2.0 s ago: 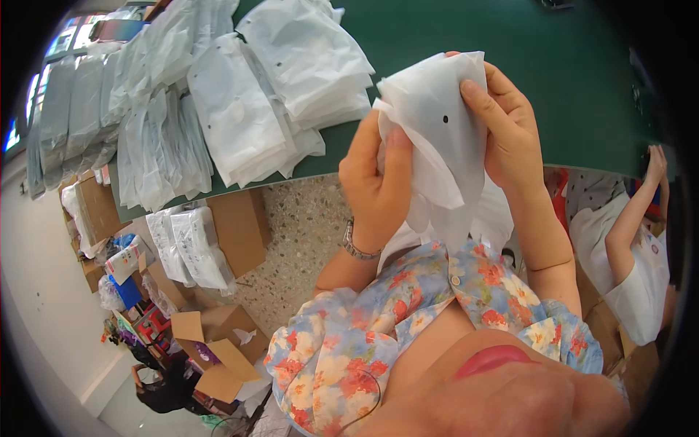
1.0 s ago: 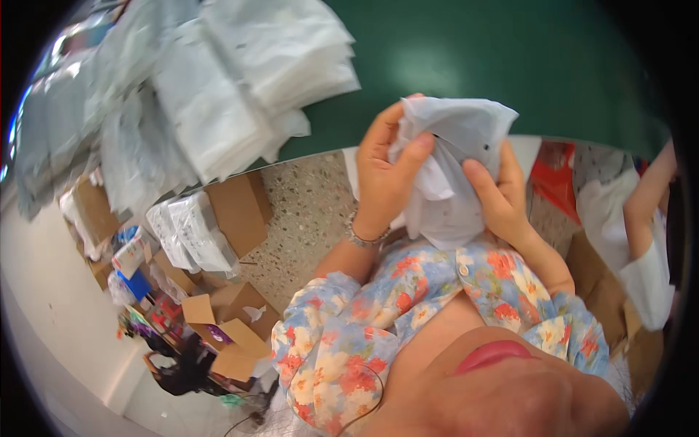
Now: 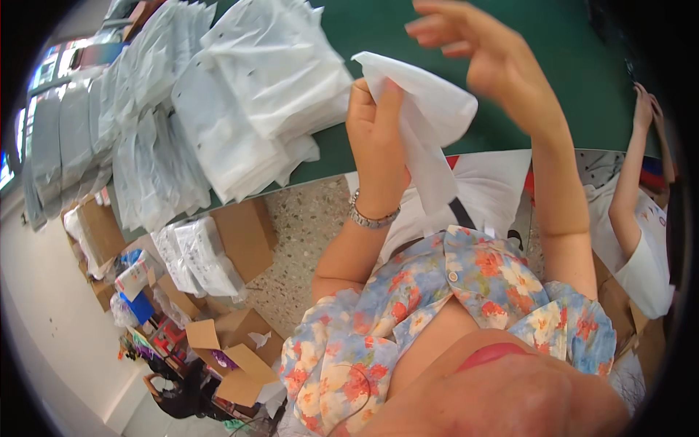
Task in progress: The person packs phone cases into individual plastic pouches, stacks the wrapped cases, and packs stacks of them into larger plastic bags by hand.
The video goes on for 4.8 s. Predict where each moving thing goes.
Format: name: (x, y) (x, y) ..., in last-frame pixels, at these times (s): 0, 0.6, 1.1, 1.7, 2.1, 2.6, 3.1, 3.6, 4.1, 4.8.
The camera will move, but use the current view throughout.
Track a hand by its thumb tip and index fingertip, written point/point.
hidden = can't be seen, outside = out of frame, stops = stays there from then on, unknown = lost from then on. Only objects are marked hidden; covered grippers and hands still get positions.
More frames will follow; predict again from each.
single frosted plastic pouch: (426, 109) (460, 9) (452, 4) (467, 4) (472, 6) (480, 5) outside (441, 4) stops
black phone case: hidden outside outside (520, 112) (527, 100) (522, 66) (523, 31) hidden hidden hidden
stack of wrapped phone cases: (229, 137) (229, 137) (229, 137) (229, 137) (229, 137) (229, 137) (229, 137) (229, 137) (289, 124) (266, 190)
stack of wrapped phone cases: (284, 68) (284, 68) (284, 68) (284, 68) (284, 68) (284, 68) (284, 68) (284, 68) (323, 77) (361, 24)
left hand: (390, 83)/(396, 80) (476, 65)/(480, 43) (463, 45)/(464, 36) (504, 42)/(498, 42) (515, 51)/(512, 43) (514, 52)/(515, 46) (514, 64)/(512, 58) (240, 140)/(223, 135) (274, 105)/(304, 106) (213, 179)/(257, 134)
right hand: (444, 39)/(419, 21) outside outside (533, 178)/(536, 166) (538, 166)/(541, 156) (530, 85)/(533, 76) (512, 32)/(507, 11) (378, 56)/(388, 24) (321, 67)/(347, 52) (285, 64)/(286, 49)

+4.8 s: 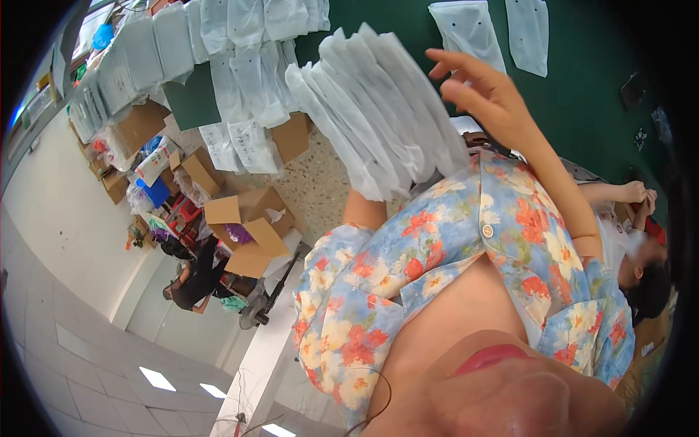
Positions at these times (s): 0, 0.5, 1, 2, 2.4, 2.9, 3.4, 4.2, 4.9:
stack of wrapped phone cases: (377, 115) (415, 108) (431, 119) (444, 122) (443, 120) (411, 113) (422, 61) (363, 84) (307, 61)
left hand: (344, 101)/(376, 75) (382, 88)/(419, 65) (379, 98)/(420, 69) (385, 92)/(430, 58) (388, 92)/(436, 56) (378, 98)/(407, 67) (377, 45)/(399, 39) (321, 92)/(340, 70) (316, 65)/(290, 54)
right hand: (450, 89)/(441, 62) (471, 92)/(459, 81) (481, 113)/(500, 62) (469, 133)/(511, 54) (468, 131)/(448, 121) (438, 121)/(415, 105) (481, 42)/(477, 33) (390, 50)/(386, 48) (313, 61)/(339, 42)

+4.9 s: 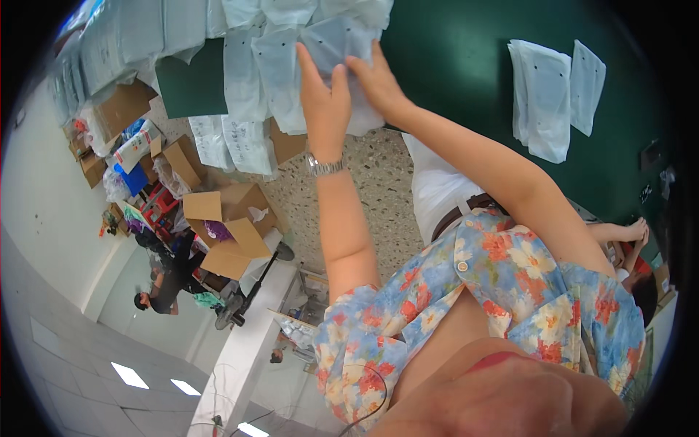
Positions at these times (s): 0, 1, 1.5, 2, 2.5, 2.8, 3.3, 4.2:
single frosted plastic pouch: (587, 87) (587, 87) (587, 87) (587, 87) (587, 87) (587, 87) (587, 87) (547, 56)
stack of wrapped phone cases: (343, 60) (332, 78) stops
stack of wrapped phone cases: (541, 99) (511, 99) (531, 170) (527, 166) (532, 171) (539, 180) (535, 161) (495, 108)
left hand: (355, 68)/(323, 48) (465, 63)/(482, 65) (427, 95)/(472, 78) (435, 104)/(483, 81) (465, 115)/(498, 100) (462, 126)/(502, 108) (476, 131)/(513, 108) (475, 100)/(488, 96)
right hand: (348, 61)/(373, 44) (503, 83)/(504, 74) (561, 177)/(558, 131) (548, 186)/(565, 135) (553, 196)/(587, 137) (546, 206)/(604, 141) (539, 196)/(607, 140) (553, 80)/(566, 78)

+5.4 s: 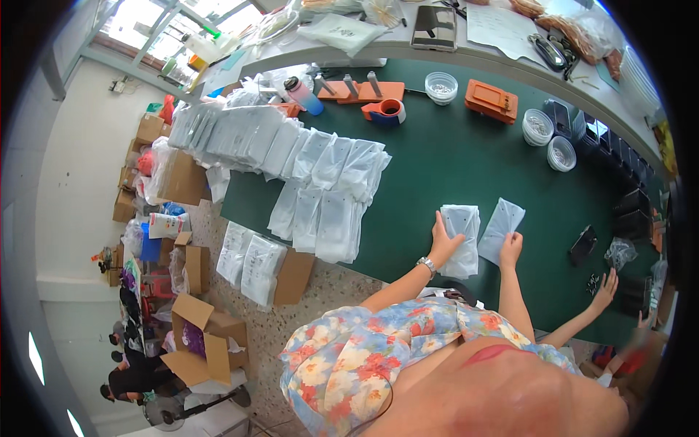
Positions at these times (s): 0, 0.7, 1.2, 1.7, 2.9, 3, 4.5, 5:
single frosted plastic pouch: (501, 229) (503, 253) (502, 254) (499, 255) (514, 254) stops
stack of wrapped phone cases: (460, 240) (482, 267) stops
white pouch with handwritten label: (343, 33) (343, 33) (333, 20) (336, 35) (468, 212) (469, 212) (462, 224) (460, 218)
left hand: (463, 238)/(439, 213) (394, 101)/(365, 77) (328, 40)/(323, 29) (335, 69)/(326, 54) (458, 216)/(467, 204) (458, 216)/(467, 204) (448, 218)/(476, 230) (446, 208)/(475, 224)
right hand: (507, 234)/(510, 233) (507, 259)/(508, 256) (505, 258)/(507, 259) (509, 249)/(518, 246) (499, 224)/(477, 212) (498, 224)/(476, 212) (481, 235)/(488, 221) (486, 229)/(485, 227)

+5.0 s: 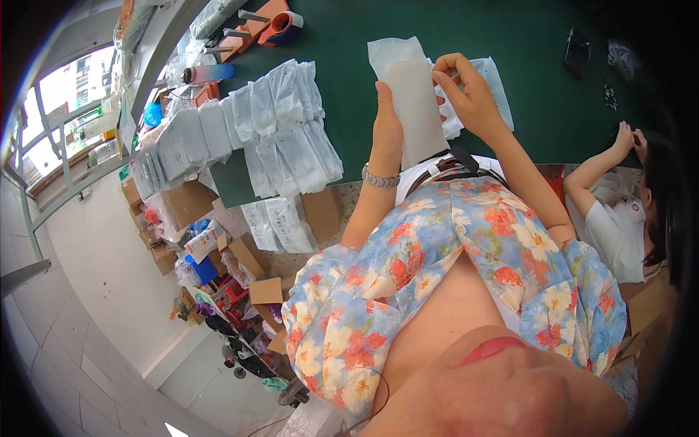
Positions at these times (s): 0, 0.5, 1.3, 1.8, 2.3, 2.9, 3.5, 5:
single frosted plastic pouch: (495, 91) (495, 91) (495, 91) (495, 91) (495, 91) (478, 84) (444, 99) (444, 79)
white pouch with handwritten label: (405, 79) (413, 83) outside hidden hidden hidden hidden hidden
white rectangular insert sheet: (417, 109) (424, 108) (493, 84) (502, 151) (507, 110) (514, 120) hidden hidden
left hand: (371, 82)/(423, 76) (396, 81)/(428, 79) outside unknown
right hand: (436, 77)/(436, 75) (431, 67)/(434, 66) (505, 50)/(504, 42) (509, 128)/(501, 117) (514, 97)/(510, 99) (519, 111)/(512, 110) (451, 74)/(445, 71) outside/(516, 10)

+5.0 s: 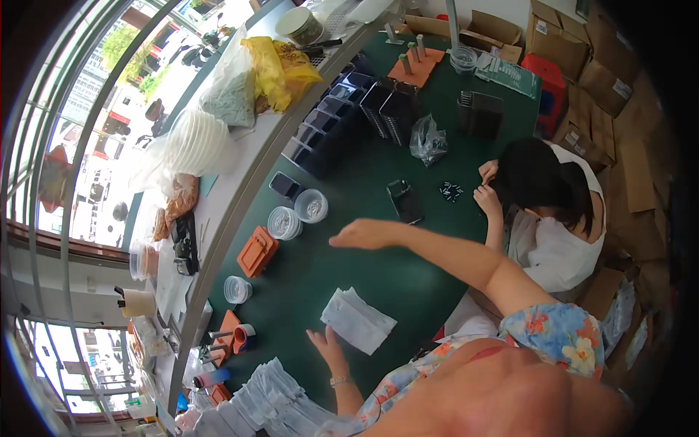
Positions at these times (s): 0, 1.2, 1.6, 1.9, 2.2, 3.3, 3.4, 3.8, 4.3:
large clear plastic bag: (366, 11) outside outside outside outside (425, 31) (411, 34) (446, 71) (471, 68)
left hand: (328, 328)/(310, 325) (420, 249)/(401, 240) stops
right hand: (329, 248)/(341, 247) (353, 2)/outside outside outside outside (443, 17)/(459, 40) (457, 74)/(466, 91) (392, 12)/(400, 0) (421, 19)/(426, 30)

